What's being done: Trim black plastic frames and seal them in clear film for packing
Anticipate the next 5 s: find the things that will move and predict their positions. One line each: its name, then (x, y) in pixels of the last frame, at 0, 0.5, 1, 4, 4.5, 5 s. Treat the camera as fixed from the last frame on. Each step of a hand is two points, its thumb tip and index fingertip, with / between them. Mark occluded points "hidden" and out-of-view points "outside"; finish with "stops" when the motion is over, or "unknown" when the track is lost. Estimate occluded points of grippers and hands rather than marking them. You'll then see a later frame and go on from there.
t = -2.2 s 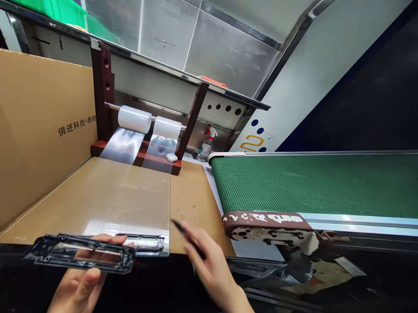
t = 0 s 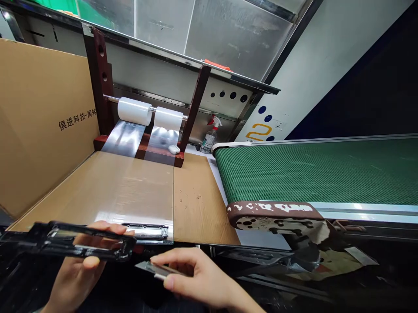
black plastic frame: (77, 242) (107, 250) (111, 255) hidden hidden hidden
white utility knife: (163, 272) (173, 254) (175, 258) (200, 200) stops
left hand: (94, 254)/(101, 227) (92, 258)/(122, 231) (96, 262)/(128, 238) (77, 224)/(75, 218) (55, 244)/(51, 240) unknown
right hand: (160, 289)/(148, 262) (168, 266)/(150, 263) (160, 278)/(144, 280) (93, 251)/(85, 247) (93, 246)/(88, 241) (108, 264)/(109, 248)

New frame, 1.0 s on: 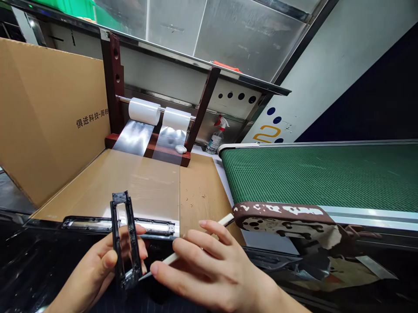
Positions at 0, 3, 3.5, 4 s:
white utility knife: (186, 250) (206, 199) stops
left hand: (114, 247)/(140, 230) (89, 216)/(87, 210) (68, 234)/(65, 230) unknown
right hand: (173, 266)/(158, 267) (103, 242)/(96, 238) (104, 237)/(100, 232) (118, 255)/(119, 240)

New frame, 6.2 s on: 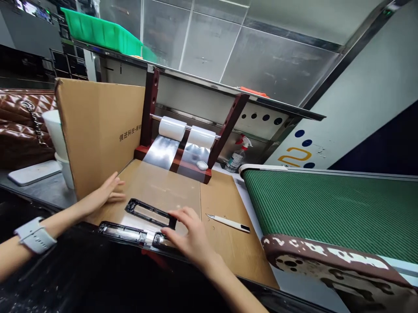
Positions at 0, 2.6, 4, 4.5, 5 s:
black plastic frame: (151, 214) (132, 214) stops
white utility knife: (229, 223) hidden (208, 212) (208, 231) (205, 235)
left hand: (118, 172)/(118, 167) (108, 215)/(119, 203) unknown
right hand: (164, 230)/(165, 216) (159, 226)/(150, 217) (207, 216)/(195, 208) (210, 237)/(206, 223) (143, 254)/(143, 223)

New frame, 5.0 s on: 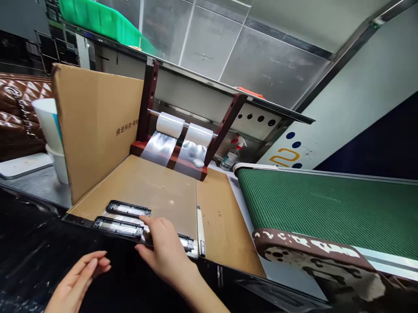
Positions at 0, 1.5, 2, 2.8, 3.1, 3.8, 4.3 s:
black plastic frame: (118, 227) (132, 269) (138, 283) outside outside (98, 305) hidden
left hand: (95, 257)/(99, 255) (127, 293)/(127, 265) (127, 312)/(130, 272) unknown
right hand: (140, 248)/(141, 218) (128, 305)/(145, 250) (165, 262)/(158, 245) (117, 308)/(95, 290) outside/(92, 309) (102, 292)/(106, 281) (124, 259)/(125, 263)

